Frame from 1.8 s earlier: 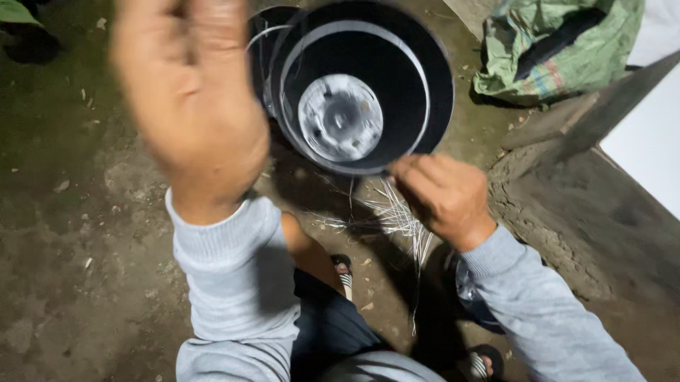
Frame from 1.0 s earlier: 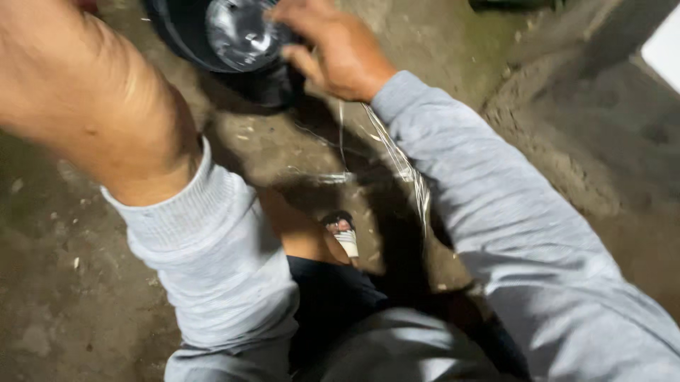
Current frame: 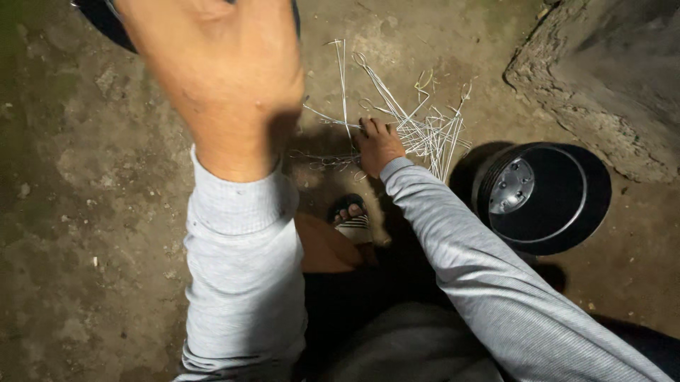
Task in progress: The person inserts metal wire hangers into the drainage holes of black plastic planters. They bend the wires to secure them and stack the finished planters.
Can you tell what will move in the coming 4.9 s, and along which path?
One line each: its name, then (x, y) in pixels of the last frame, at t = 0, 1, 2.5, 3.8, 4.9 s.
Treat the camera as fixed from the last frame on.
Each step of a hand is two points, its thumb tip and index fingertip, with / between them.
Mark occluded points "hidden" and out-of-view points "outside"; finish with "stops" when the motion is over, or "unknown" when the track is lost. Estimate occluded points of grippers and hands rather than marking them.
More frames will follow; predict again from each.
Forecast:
looped metal wire hanger: (348, 122) (357, 84) (591, 175) (552, 186) (583, 179)
right hand: (362, 148)/(354, 131) (366, 82)/(360, 69) (626, 167)/(609, 151) (584, 200)/(562, 189) (626, 237)/(603, 237)

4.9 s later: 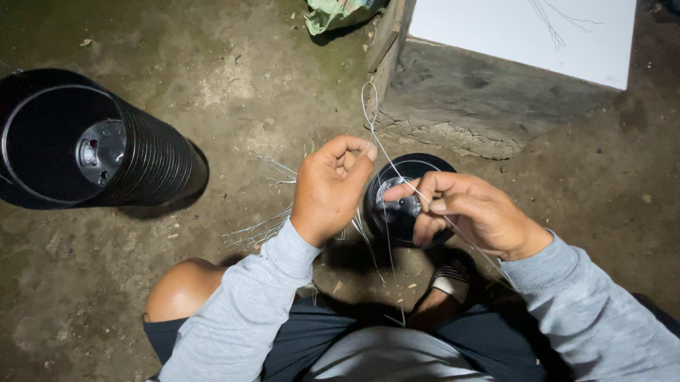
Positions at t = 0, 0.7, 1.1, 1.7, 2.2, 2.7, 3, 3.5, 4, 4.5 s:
black plastic planter: (409, 197) (409, 197) (409, 197) (409, 197) (409, 193) (412, 194) (419, 187) (422, 217) (420, 210) (407, 200)
looped metal wire hanger: (391, 175) (383, 148) (375, 103) (338, 134) (553, 119) (505, 104) (472, 84) (444, 89) (402, 91) (366, 98)
left hand: (370, 155)/(371, 158) (358, 138)/(359, 124) (364, 126)/(363, 93) (346, 120)/(352, 104) (385, 240)/(382, 238) (399, 240)/(392, 239) (407, 231)/(403, 229) (405, 190)/(409, 185) (401, 190)/(404, 184) (414, 198)/(415, 190)
right hand: (436, 202)/(424, 209) (445, 205)/(436, 203) (482, 192)/(489, 188) (514, 164)/(514, 160) (501, 160)/(494, 153) (476, 169)/(468, 165) (468, 166)/(461, 158) (444, 187)/(442, 172) (440, 190)/(439, 177) (439, 195)/(436, 182)

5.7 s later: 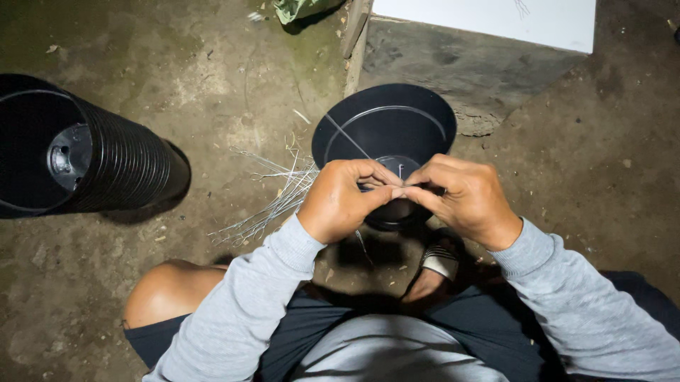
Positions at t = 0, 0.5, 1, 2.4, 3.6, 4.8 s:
black plastic planter: (385, 149) (380, 169) (373, 154) (379, 209) (422, 211) (404, 185)
looped metal wire hanger: (345, 133) (374, 116) (385, 84) (416, 75) (375, 75) (427, 66)
left hand: (398, 192)/(397, 186) (400, 182)/(390, 172) (392, 169)/(391, 168) (409, 189)/(409, 181) (355, 182)/(360, 190) (374, 178)/(381, 139)
right hand: (405, 193)/(413, 183) (411, 192)/(407, 175) (412, 189)/(411, 187) (409, 213)/(408, 208) (497, 148)/(488, 153) (431, 165)/(431, 164)

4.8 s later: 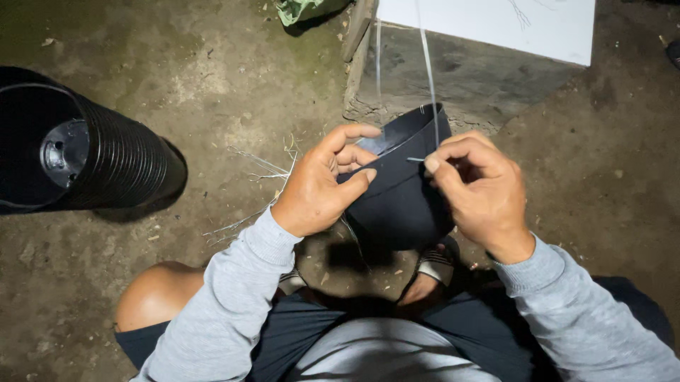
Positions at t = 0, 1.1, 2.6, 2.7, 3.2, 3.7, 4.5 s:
black plastic planter: (402, 183) (371, 182) (379, 198) (377, 196) (383, 190) (381, 195) (374, 218)
looped metal wire hanger: (427, 64) (387, 77) (414, 80) (411, 80) (392, 86) (397, 86) (404, 77)
left hand: (371, 175)/(380, 136) (380, 176)/(380, 160) (398, 188)/(398, 186) (397, 185)/(395, 180) (397, 174)/(398, 175) stops
right hand: (429, 163)/(429, 163) (401, 177)/(408, 173) (404, 198)/(410, 185) (405, 196)/(410, 181) (406, 193)/(407, 181) (409, 195)/(405, 194) (401, 203)/(402, 196)

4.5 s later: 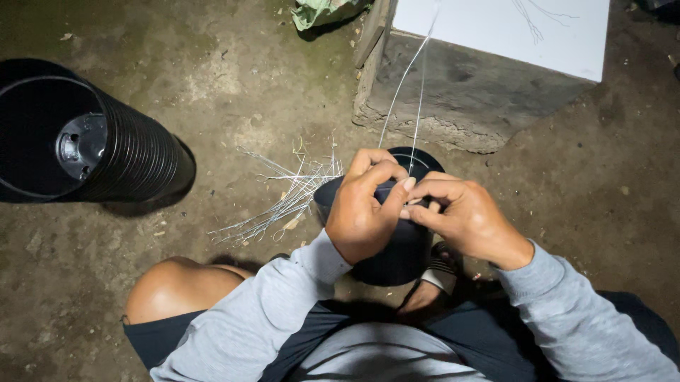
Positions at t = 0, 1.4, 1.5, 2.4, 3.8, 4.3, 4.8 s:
black plastic planter: (382, 225) (377, 156) (376, 155) (242, 212) outside stops
looped metal wire hanger: (419, 90) (351, 113) (358, 114) (142, 119) hidden hidden hidden
looped metal wire hanger: hidden hidden hidden hidden (323, 201) (348, 192) (329, 177)
looped metal wire hanger: hidden hidden hidden hidden hidden (342, 197) (327, 179)
left hand: (408, 184)/(405, 180) (340, 98)/(339, 74) (347, 102)/(350, 82) (125, 151)/(148, 93) outside unknown
right hand: (410, 211)/(411, 205) (368, 229)/(370, 227) (364, 228)/(366, 224) (344, 223)/(317, 208) (263, 150)/(260, 141) (354, 229)/(357, 220) (334, 199)/(332, 193)

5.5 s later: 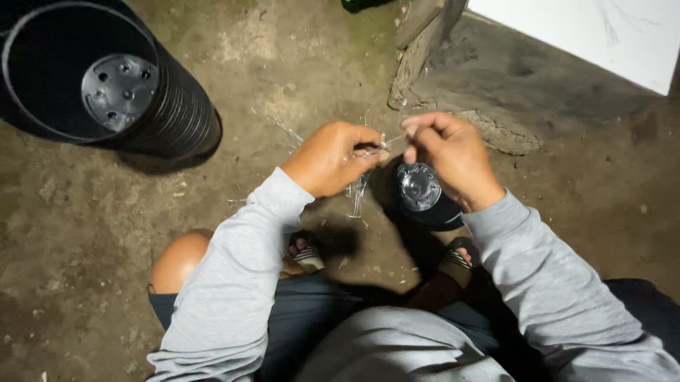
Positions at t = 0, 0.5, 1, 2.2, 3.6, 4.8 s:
looped metal wire hanger: (402, 137) (418, 110) (466, 113) (497, 102) (428, 165) (423, 193)
looped metal wire hanger: (377, 149) (391, 144) (353, 139) (318, 114) (321, 98) (321, 98)
left hand: (383, 158)/(378, 152) (378, 137)/(382, 138) (323, 97)/(335, 102) (256, 63)/(264, 56) (430, 146)/(434, 129) (418, 151)/(430, 127)
right hand: (414, 130)/(407, 125) (419, 105)/(413, 115) (531, 86)/(518, 89) (550, 107)/(546, 101) (433, 158)/(428, 154) (433, 165)/(424, 167)

